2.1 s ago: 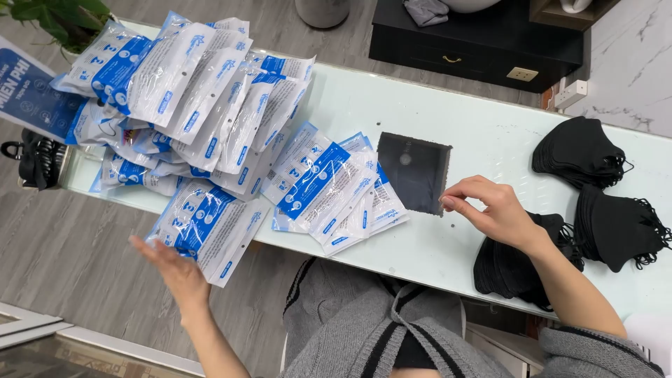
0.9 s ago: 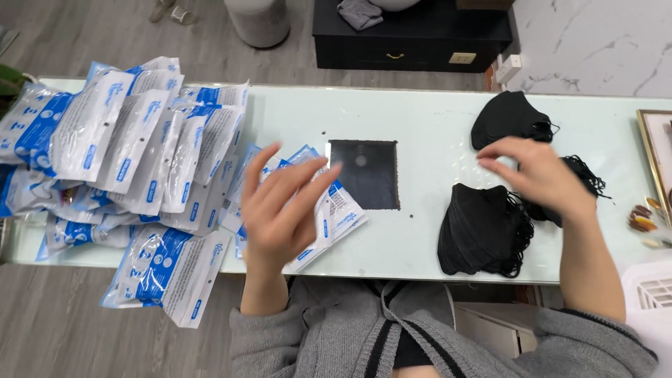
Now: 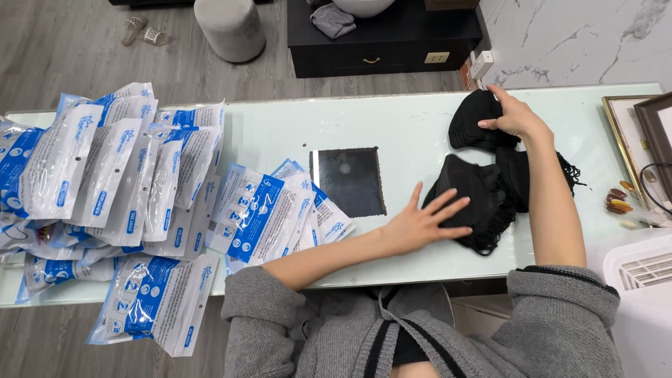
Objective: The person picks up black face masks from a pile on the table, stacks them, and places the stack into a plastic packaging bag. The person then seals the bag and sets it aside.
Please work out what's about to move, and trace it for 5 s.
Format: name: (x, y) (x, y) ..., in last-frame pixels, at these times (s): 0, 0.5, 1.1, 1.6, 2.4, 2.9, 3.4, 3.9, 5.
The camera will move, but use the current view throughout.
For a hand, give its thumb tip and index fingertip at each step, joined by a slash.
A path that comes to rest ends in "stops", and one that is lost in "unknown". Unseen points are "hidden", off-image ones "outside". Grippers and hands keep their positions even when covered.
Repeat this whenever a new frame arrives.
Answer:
fanned pile of black face masks: (471, 202) (466, 193) (454, 197) (442, 201) stops
pile of black face masks: (481, 121) (479, 125) (433, 120) stops
small stack of black face masks: hidden hidden hidden hidden (464, 176) (465, 177) (393, 129) (381, 136) (379, 133)
left hand: (440, 234)/(466, 230) (427, 222)/(460, 211) (399, 173)/(410, 165) (415, 199)/(416, 179) (416, 223)/(423, 187) (414, 218)/(427, 176) (345, 133)/(385, 131) (370, 133)/(383, 137) (372, 132)/(369, 154)
right hand: (476, 124)/(488, 87) (480, 129)/(474, 95) (459, 178)/(455, 143) (459, 181)/(462, 146) (462, 180)/(466, 139) (477, 161)/(479, 151) (418, 111)/(424, 108) (403, 119)/(405, 119) (452, 173)/(460, 141)

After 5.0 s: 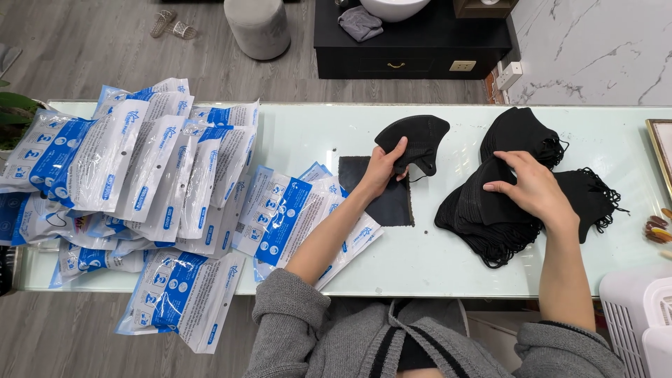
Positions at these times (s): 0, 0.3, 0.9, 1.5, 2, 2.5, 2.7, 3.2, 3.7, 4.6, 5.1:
left hand: (408, 139)/(402, 161) (409, 140)/(403, 162) (408, 138)/(405, 164) (406, 137)/(412, 162) (386, 132)/(418, 159) (385, 131)/(418, 156) (377, 123)/(424, 155) (418, 150)/(426, 143) (413, 140)/(407, 154) (407, 134)/(404, 159) (408, 134)/(403, 156)
right hand: (486, 186)/(496, 153) (509, 172)/(505, 161) (529, 153)/(533, 153) (477, 123)/(475, 114) (499, 109)/(501, 103) (501, 111)/(507, 110) (459, 120)/(464, 117) (445, 130)/(452, 117) (515, 146)/(511, 138) (493, 176)/(501, 155) (527, 166)/(522, 162)

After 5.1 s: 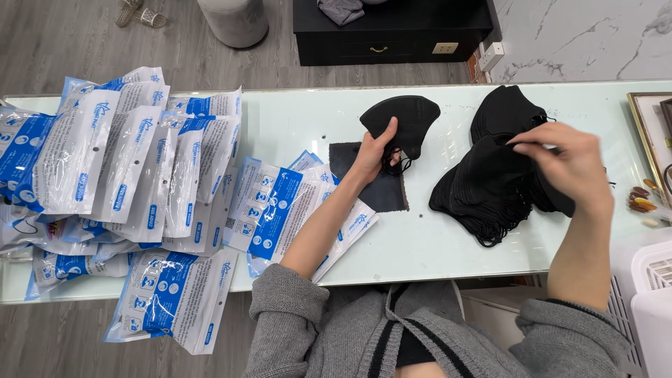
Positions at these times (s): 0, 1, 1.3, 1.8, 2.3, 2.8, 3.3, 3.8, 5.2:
left hand: (399, 118)/(395, 141) (411, 134)/(412, 133) (410, 141)/(412, 132) (411, 137)/(405, 139) (409, 136)/(404, 138) (407, 134)/(405, 139) (352, 114)/(408, 121) (413, 142)/(417, 135) (408, 140)/(399, 148)
right hand: (518, 146)/(514, 142) (424, 110)/(426, 97) (425, 117)/(425, 101) (491, 153)/(485, 133) (491, 152)/(501, 142) (528, 125)/(534, 119) (442, 112)/(444, 108) (437, 110)/(444, 106) (480, 163)/(489, 138)

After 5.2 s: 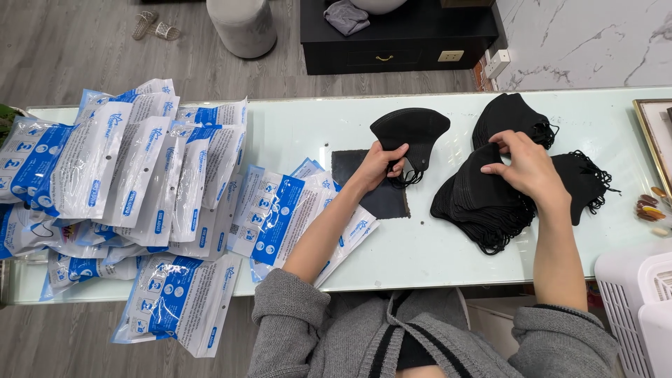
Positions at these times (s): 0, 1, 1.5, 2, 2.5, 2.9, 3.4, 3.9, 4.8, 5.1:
left hand: (409, 147)/(400, 155) (375, 130)/(413, 141) (411, 144)/(417, 139) (411, 151)/(415, 143) (413, 150)/(411, 153) (413, 149)/(409, 151) (412, 148)/(411, 148) (367, 122)/(415, 130) (416, 151)/(413, 151) (415, 151)/(412, 151)
right hand: (482, 169)/(491, 144) (440, 120)/(444, 116) (440, 119)/(446, 115) (464, 147)/(464, 129) (477, 170)/(483, 146) (487, 158)/(501, 154) (497, 127)/(504, 128) (446, 124)/(451, 124) (482, 168)/(482, 152) (481, 166)/(490, 148)

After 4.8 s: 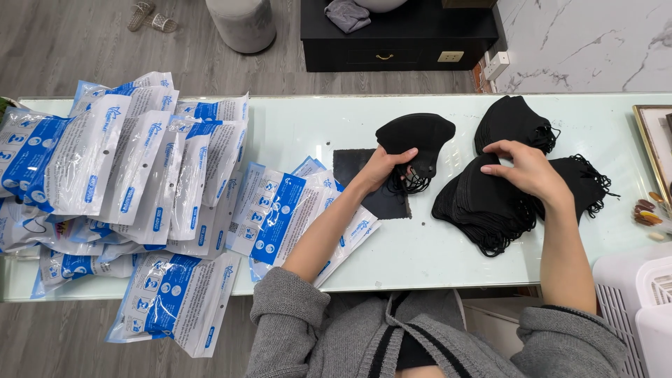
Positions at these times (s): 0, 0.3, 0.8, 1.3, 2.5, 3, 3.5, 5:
left hand: (418, 151)/(415, 151) (417, 151)/(414, 151) (419, 151)/(416, 152) (416, 149)/(415, 152) (419, 149)/(422, 139) (420, 148)/(419, 150) (420, 147)/(417, 148) (420, 157)/(425, 150)
right hand: (484, 170)/(483, 154) (483, 168)/(492, 149) (487, 164)/(494, 147) (499, 156)/(504, 149) (433, 126)/(439, 107) (482, 168)/(481, 145) (485, 162)/(488, 144) (435, 122)/(435, 113)

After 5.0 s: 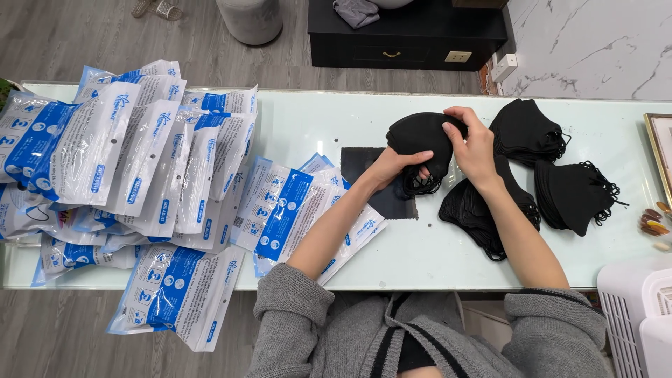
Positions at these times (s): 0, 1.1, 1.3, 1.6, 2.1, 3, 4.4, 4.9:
left hand: (429, 157)/(435, 149) (428, 155)/(428, 152) (428, 155)/(427, 152) (428, 156)/(425, 157) (430, 155)/(425, 153) (383, 122)/(436, 143) (431, 150)/(428, 149) (430, 148)/(428, 148)
right hand: (446, 121)/(448, 112) (487, 174)/(498, 152) (487, 174)/(496, 156) (487, 175)/(501, 143) (506, 163)/(512, 152) (454, 121)/(460, 120) (481, 176)/(481, 160) (479, 173)/(497, 159)

